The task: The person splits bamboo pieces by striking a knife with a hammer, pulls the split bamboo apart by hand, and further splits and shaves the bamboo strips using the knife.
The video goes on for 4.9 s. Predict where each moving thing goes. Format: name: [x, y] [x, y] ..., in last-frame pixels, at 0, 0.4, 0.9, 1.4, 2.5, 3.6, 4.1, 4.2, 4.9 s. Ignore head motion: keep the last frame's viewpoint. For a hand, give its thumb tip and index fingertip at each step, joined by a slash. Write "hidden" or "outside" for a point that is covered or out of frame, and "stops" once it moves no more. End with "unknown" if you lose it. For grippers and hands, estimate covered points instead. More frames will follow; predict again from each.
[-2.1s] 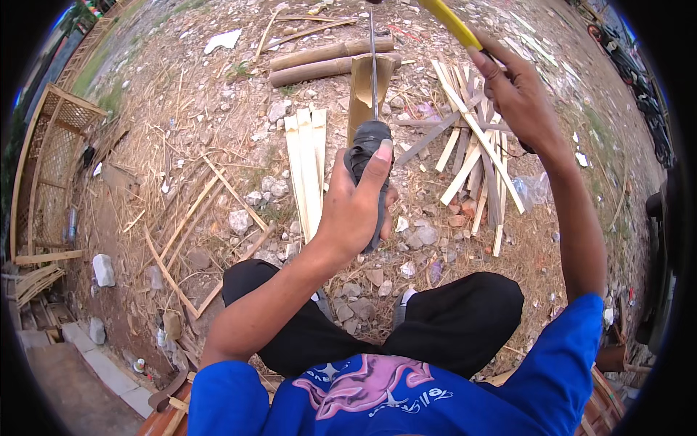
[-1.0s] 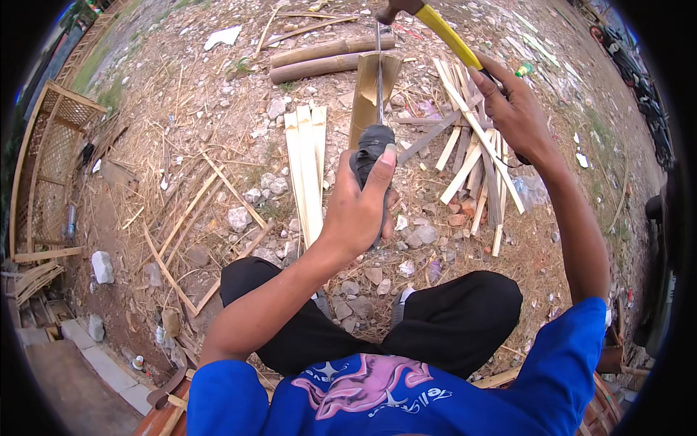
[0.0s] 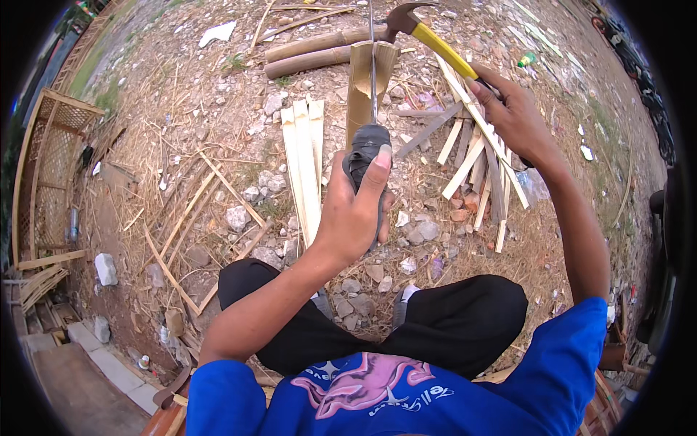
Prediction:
yellow-handled claw hammer: [452, 58] [441, 56] [495, 12] [442, 65] [473, 33] [433, 80] [440, 82] [442, 94] [437, 202]
long knife with black wrapped handle: [375, 118] [376, 120] [370, 121] [374, 126] [374, 126] [373, 131] [371, 133] [362, 132] [388, 151]
bamboo slat with a node: [366, 93] [366, 93] [366, 93] [366, 93] [366, 93] [366, 93] [370, 91] [362, 87] [369, 108]
left hand: [383, 150]/[378, 168] [385, 151]/[378, 168] [380, 152]/[375, 170] [380, 155]/[374, 170] [383, 155]/[374, 169] [378, 160]/[370, 170] [375, 161]/[367, 170] [371, 158]/[363, 168] [406, 188]/[396, 188]
right hand: [473, 82]/[476, 61] [459, 73]/[458, 41] [502, 32]/[486, 15] [455, 87]/[456, 69] [470, 68]/[461, 56] [444, 94]/[444, 73] [445, 106]/[446, 96] [445, 122]/[448, 113] [408, 54]/[400, 47]

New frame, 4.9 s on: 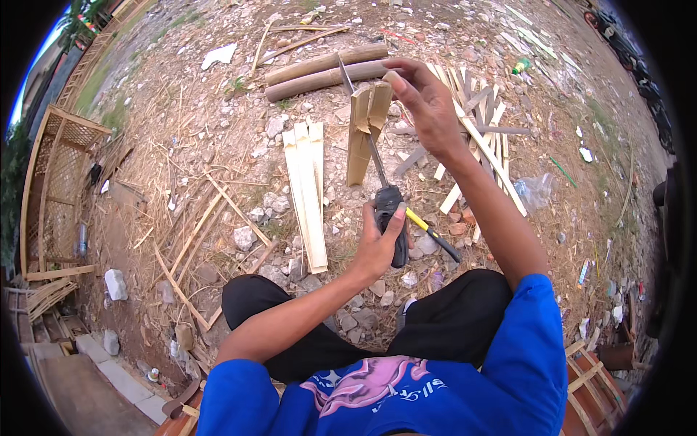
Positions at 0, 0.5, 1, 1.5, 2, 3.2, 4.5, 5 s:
long knife with black wrapped handle: [381, 174] [369, 175] [388, 153] [375, 153] [364, 144] [358, 150] [388, 170] [389, 174]
bamboo slat with a node: [365, 133] [349, 138] [359, 130] [349, 139] [351, 142] [352, 125] [356, 141] [352, 145]
left hand: [399, 208]/[392, 208] [345, 143]/[314, 113] [364, 75]/[355, 71] [343, 68]/[331, 72] [348, 66]/[338, 72] [352, 74]/[342, 73] [357, 101]/[337, 107] [346, 97]/[369, 86]
right hand: [394, 83]/[388, 74] [341, 80]/[345, 104] [363, 52]/[359, 76] [345, 46]/[342, 54] [345, 40]/[343, 53] [355, 49]/[353, 68] [398, 224]/[398, 210] [412, 225]/[413, 210]

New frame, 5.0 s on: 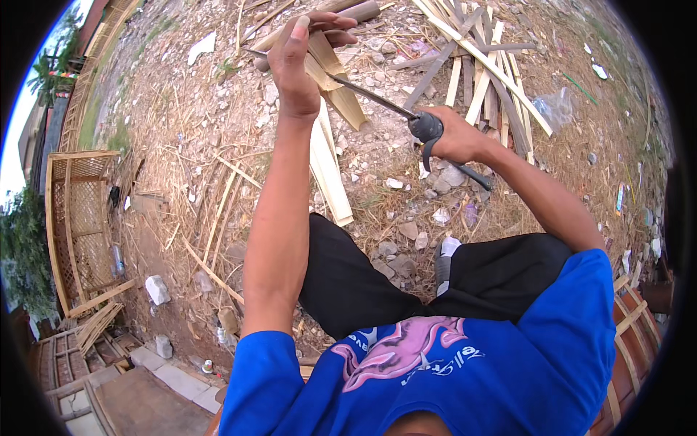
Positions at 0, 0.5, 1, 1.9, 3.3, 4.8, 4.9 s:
long knife with black wrapped handle: [387, 104] [408, 95] [412, 108] [395, 99] [432, 116] [399, 112] [405, 117]
bamboo slat with a node: [332, 78] [347, 81] [349, 84] hidden [369, 101] [352, 89] [354, 90]
left hand: [298, 26]/[324, 12] [299, 11]/[325, 13] [315, 14]/[325, 6] [373, 32]/[375, 23] [330, 16]/[362, 65] [296, 14]/[336, 44] [294, 18]/[336, 47]
right hand: [423, 151]/[421, 135] [423, 142]/[420, 124] [428, 154]/[430, 140] [447, 159]/[451, 143] [447, 162]/[447, 139] [416, 149]/[418, 131] [416, 148]/[417, 127]

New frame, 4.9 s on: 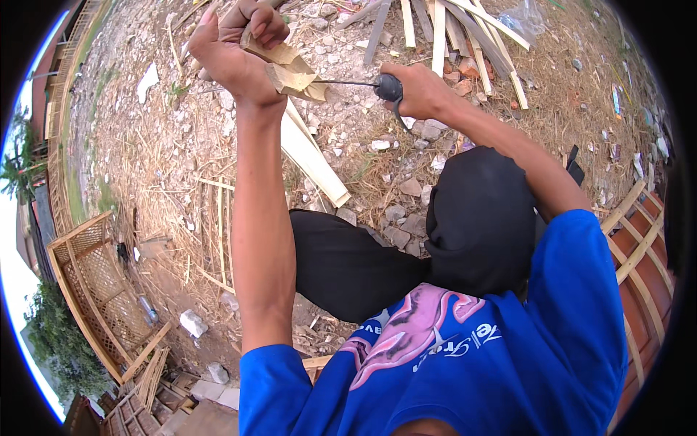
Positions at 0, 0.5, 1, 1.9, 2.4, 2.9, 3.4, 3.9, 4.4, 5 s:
long knife with black wrapped handle: [343, 82] [336, 94] [328, 87] [359, 98] [352, 117] [386, 75] [423, 79] stops
bamboo slat with a node: [290, 69] [278, 78] [278, 74] [277, 66] [264, 91] [200, 115] [319, 102] [374, 96] [416, 66] [442, 38]
narrow bamboo strip: hidden hidden hidden [366, 161] [366, 161] [366, 161] [372, 150] [380, 120] [392, 74] [440, 54]
left hand: [190, 25]/[250, 31] [176, 36]/[234, 46] [352, 2]/[353, 44] [177, 27]/[214, 48] [166, 60]/[207, 87] [77, 312]/[109, 268] [442, 294]/[381, 233] [485, 234]/[443, 221] [498, 208]/[480, 202] [450, 208]/[473, 187]
right hand: [390, 102]/[383, 79] [377, 120]/[378, 103] [410, 113]/[410, 103] [415, 115]/[409, 100] [406, 117]/[397, 101] [426, 105]/[430, 89] [391, 186]/[395, 161] [391, 159]/[377, 153] [415, 84]/[380, 102] [424, 91]/[419, 87]

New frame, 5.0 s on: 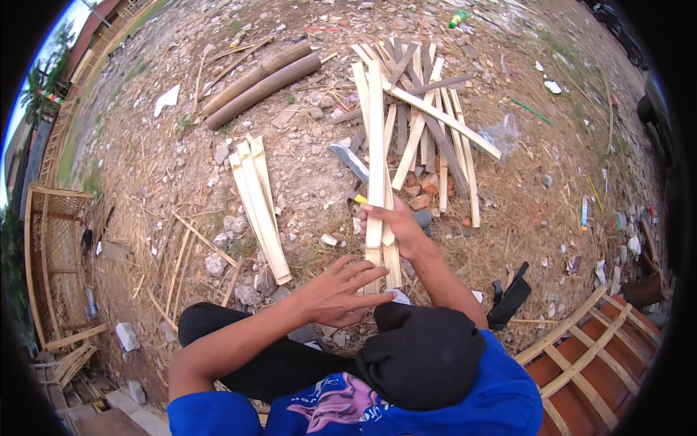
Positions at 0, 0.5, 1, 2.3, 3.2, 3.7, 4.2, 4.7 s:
long knife with black wrapped handle: [376, 183] [376, 183] [376, 183] [313, 21] [311, 38] [308, 63] [269, 135] [288, 128]
bamboo slat with a node: [376, 163] [429, 91] [388, 90] stops
narrow bamboo strip: [381, 174] [424, 91] [412, 104] stops
long pale bamboo slat: [261, 213] [261, 213] [261, 213] [271, 112] [326, 106] [324, 119] [297, 147] [289, 147]
left hand: [364, 309]/[387, 296] [263, 291]/[263, 267] [248, 272]/[244, 257] [316, 187]/[291, 178] [344, 188]/[324, 178] [337, 192]/[318, 182] [324, 190]/[302, 177] [316, 159]/[311, 160]
right hand: [367, 204]/[367, 198] [426, 125]/[435, 115] [415, 208]/[420, 185] [352, 95]/[358, 91] [314, 125]/[331, 108] [313, 150]/[331, 138] [283, 217]/[296, 180] [304, 210]/[310, 181]

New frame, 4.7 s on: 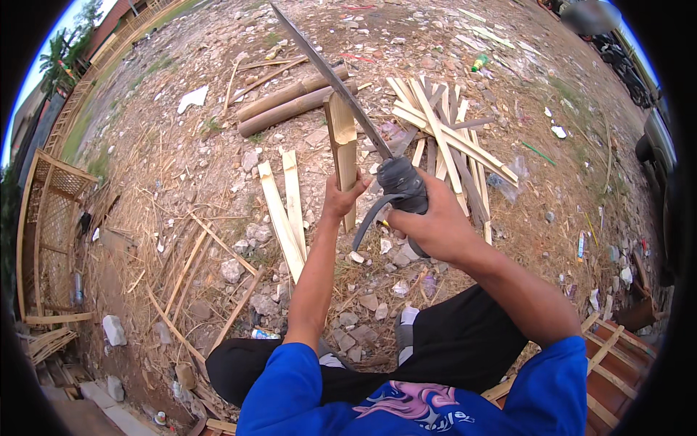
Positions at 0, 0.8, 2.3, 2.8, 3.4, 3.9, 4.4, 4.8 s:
long knife with black wrapped handle: [378, 142] [382, 140] [368, 131] [380, 128] [407, 125] [456, 88] [398, 125] [395, 134]
long pale bamboo slat: [345, 161] [352, 164] [348, 149] [356, 144] [369, 133] [375, 106] [362, 137] [363, 141]
left hand: [368, 177]/[360, 177] [367, 177]/[363, 179] [369, 169]/[356, 146] [378, 149]/[374, 152] [386, 146]/[382, 153] [390, 121]/[382, 123] [374, 171]/[358, 147] [372, 164]/[370, 164]
right hand: [390, 212]/[388, 190] [390, 212]/[390, 183] [385, 182]/[385, 164] [397, 187]/[393, 171] [415, 184]/[412, 166] [445, 153]/[446, 139] [409, 182]/[410, 169] [406, 191]/[405, 179]

